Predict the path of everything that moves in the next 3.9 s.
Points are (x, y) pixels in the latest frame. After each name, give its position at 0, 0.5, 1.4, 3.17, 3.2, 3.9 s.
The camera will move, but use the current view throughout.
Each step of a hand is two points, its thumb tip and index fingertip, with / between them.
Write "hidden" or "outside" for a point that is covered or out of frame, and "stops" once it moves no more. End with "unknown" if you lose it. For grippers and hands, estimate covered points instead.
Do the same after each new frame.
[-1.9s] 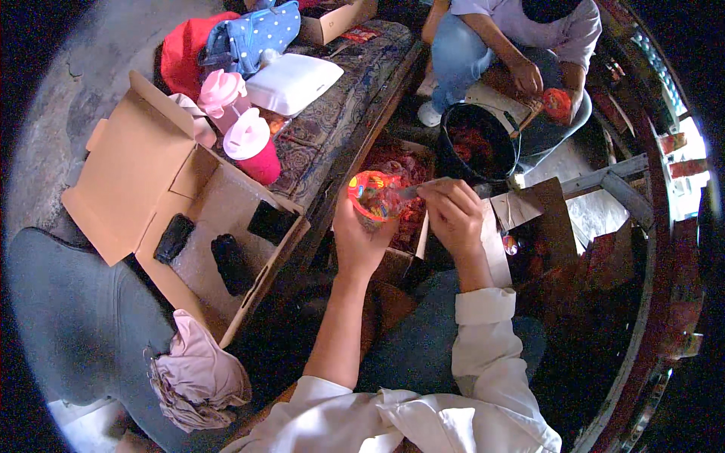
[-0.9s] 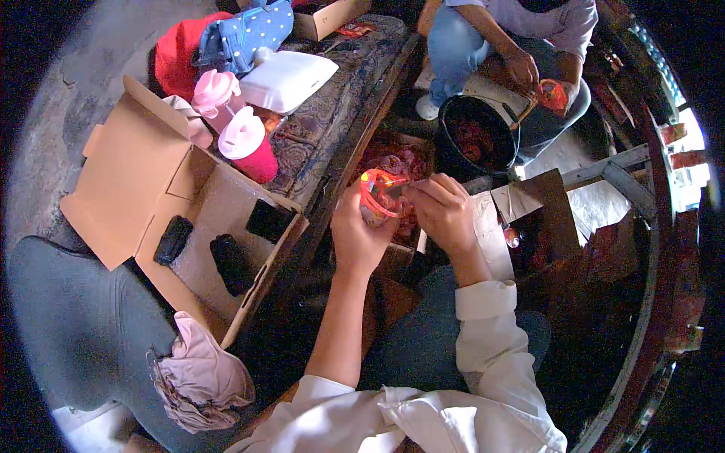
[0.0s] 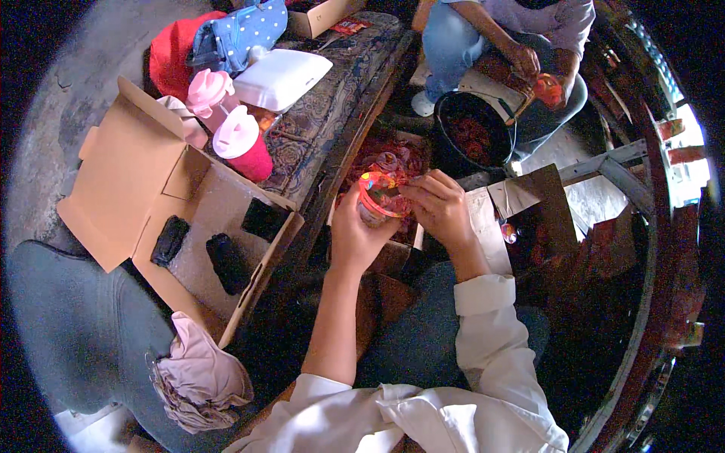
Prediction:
clear plastic cup with orange-red rim: (383, 197) (385, 203) (382, 197) (392, 208) (393, 209) (372, 196)
small metal knife blade: (401, 190) (401, 189) (412, 189) (415, 167) (416, 169) (408, 166)
left hand: (404, 215)/(379, 181) (403, 225)/(388, 186) (403, 216)/(382, 182) (405, 219)/(384, 190) (410, 221)/(391, 191) (397, 205)/(367, 176)
right hand: (416, 198)/(404, 190) (410, 204)/(408, 194) (425, 196)/(423, 187) (409, 182)/(413, 177) (413, 178)/(419, 173) (400, 172)/(404, 161)

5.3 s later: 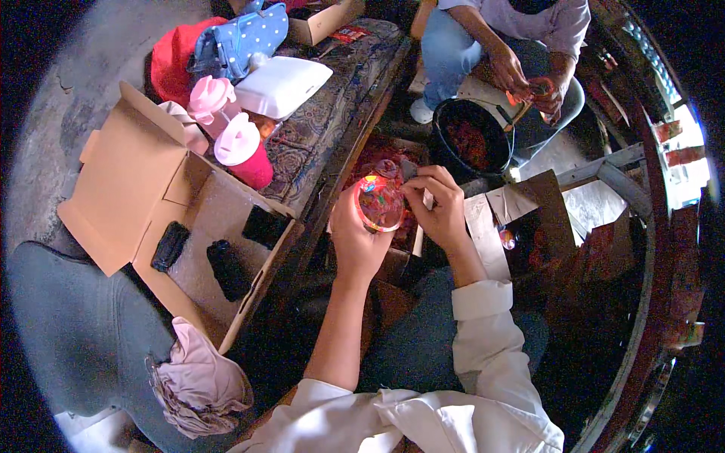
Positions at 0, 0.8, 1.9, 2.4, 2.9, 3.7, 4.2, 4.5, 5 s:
clear plastic cup with orange-red rim: (379, 204) (386, 206) (381, 202) (383, 204) (382, 206) (391, 213) (393, 206) (394, 213) (388, 214)
small metal knife blade: (410, 170) (412, 179) (418, 174) (403, 193) (403, 189) (409, 190) (417, 180) (407, 179) (400, 186)
left hand: (397, 212)/(366, 182) (396, 217)/(370, 183) (402, 214)/(370, 183) (402, 213)/(374, 183) (402, 218)/(378, 186) (408, 232)/(398, 198) (404, 223)/(379, 183) (405, 229)/(387, 185) (405, 227)/(381, 191)
right hand: (405, 194)/(409, 186) (404, 199)/(409, 190) (416, 185)/(420, 179) (412, 200)/(413, 191) (409, 204)/(407, 193) (409, 200)/(413, 192) (420, 189)/(418, 178) (405, 202)/(407, 189) (405, 204)/(405, 197)

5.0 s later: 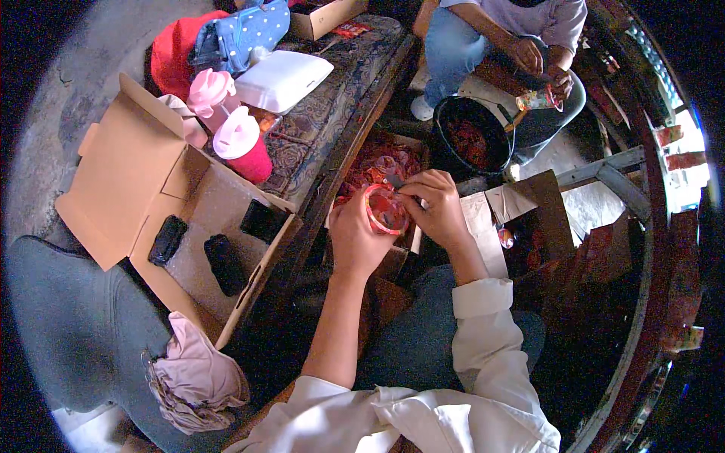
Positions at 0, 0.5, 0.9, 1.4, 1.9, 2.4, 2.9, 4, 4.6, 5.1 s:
small metal knife blade: (399, 182) (396, 182) (400, 180) (413, 168) (415, 178) (429, 173) (407, 185) (403, 190) (405, 192) (417, 183)
left hand: (403, 223)/(379, 187) (402, 223)/(382, 194) (404, 228)/(388, 198) (419, 228)/(405, 197) (411, 229)/(395, 197) (405, 213)/(382, 183) (398, 211)/(376, 183) (401, 216)/(381, 185) (407, 223)/(391, 192) (404, 222)/(385, 186)
right hand: (403, 200)/(403, 194) (402, 200)/(400, 195) (405, 198)/(402, 192) (411, 179)/(416, 171) (400, 185)/(412, 175) (430, 177)/(432, 170) (417, 195)/(414, 192) (409, 206)/(405, 197) (411, 212)/(405, 201) (421, 190)/(420, 182)

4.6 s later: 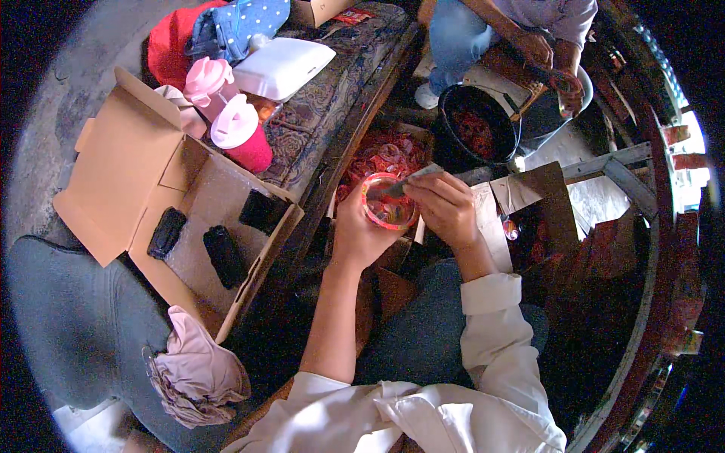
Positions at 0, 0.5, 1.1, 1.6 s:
small metal knife blade: (410, 181) (422, 172) (415, 172) (405, 167)
left hand: (412, 214)/(395, 182) (409, 213)/(389, 175) (402, 213)/(383, 175) (395, 219)/(381, 174)
right hand: (415, 202)/(410, 191) (427, 180)/(426, 172) (412, 184)/(415, 178) (411, 184)/(413, 180)

